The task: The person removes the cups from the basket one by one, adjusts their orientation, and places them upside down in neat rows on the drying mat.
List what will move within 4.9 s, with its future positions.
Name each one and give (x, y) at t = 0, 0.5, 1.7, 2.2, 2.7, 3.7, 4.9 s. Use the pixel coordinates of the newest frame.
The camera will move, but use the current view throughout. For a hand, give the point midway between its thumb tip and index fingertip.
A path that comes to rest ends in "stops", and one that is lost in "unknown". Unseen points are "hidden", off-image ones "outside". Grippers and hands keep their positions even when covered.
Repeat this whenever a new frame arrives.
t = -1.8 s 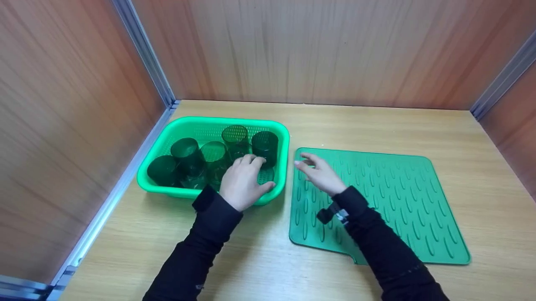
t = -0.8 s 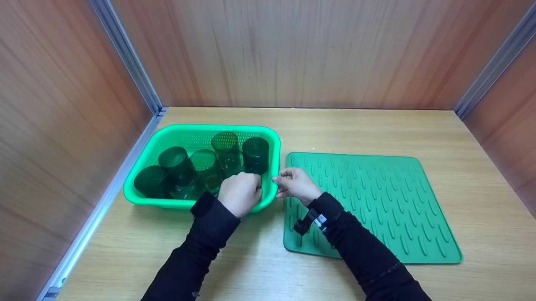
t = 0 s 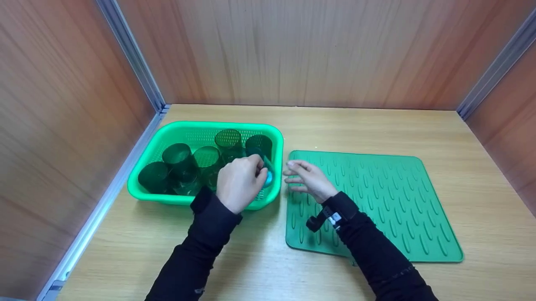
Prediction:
translucent blue cup: (264, 171) (297, 161) (335, 154) (324, 152) (314, 156) stops
left hand: (258, 169) (292, 168) (312, 204) (309, 233) (309, 234) (310, 235) (299, 199)
right hand: (284, 163) (303, 153) (346, 139) (326, 137) (305, 144) (302, 144) (290, 146)

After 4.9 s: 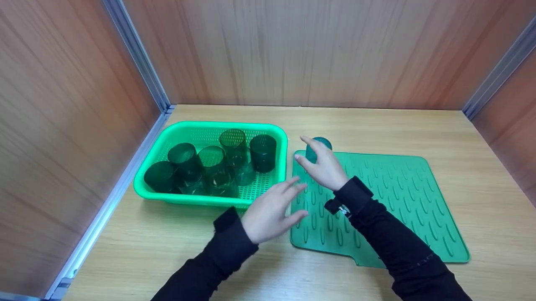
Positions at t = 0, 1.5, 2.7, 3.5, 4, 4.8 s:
translucent amber cup: (222, 181) (225, 184) (243, 166) (285, 161) (299, 167) (333, 155)
left hand: (303, 198) (228, 185) (238, 163) (271, 163) (288, 174) (315, 197)
right hand: (295, 146) (272, 174) (272, 175) (295, 147) (303, 152) (345, 138)

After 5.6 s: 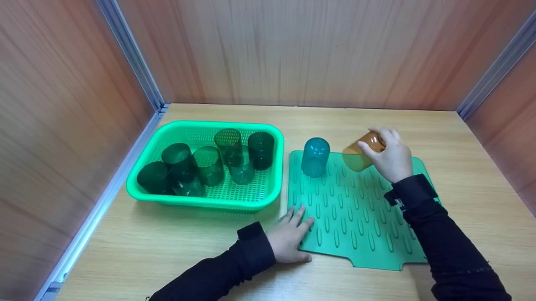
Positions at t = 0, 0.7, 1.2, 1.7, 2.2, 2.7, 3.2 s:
translucent amber cup: (364, 151) (369, 161) stops
right hand: (361, 135) (359, 148) (358, 148) (358, 148) (355, 137) (332, 139) (303, 146)

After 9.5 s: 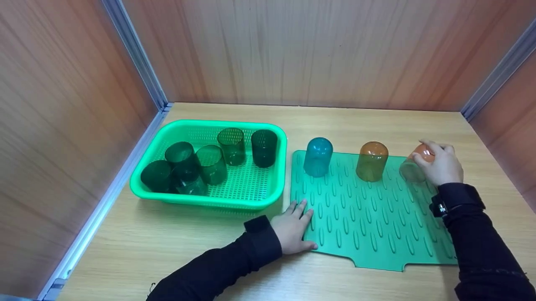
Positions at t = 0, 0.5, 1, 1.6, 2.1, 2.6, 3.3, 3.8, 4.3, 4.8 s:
right hand: (414, 146) (411, 148) (414, 144) (400, 123) (351, 133) (308, 153) (273, 172) stops

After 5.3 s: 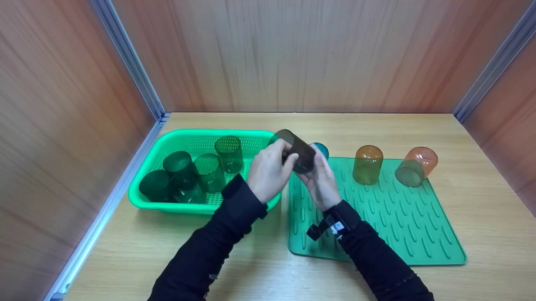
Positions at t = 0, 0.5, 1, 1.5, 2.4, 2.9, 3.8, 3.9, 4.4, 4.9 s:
dark smoky cup: (294, 151) (311, 160) (323, 166) (341, 161) (315, 184) stops
left hand: (291, 153) (307, 166) (309, 174) (319, 203) (310, 240) unknown
right hand: (310, 148) (323, 150) (331, 156) (342, 148) (304, 175) (299, 180) (298, 167) (299, 164) (289, 159) (275, 171)

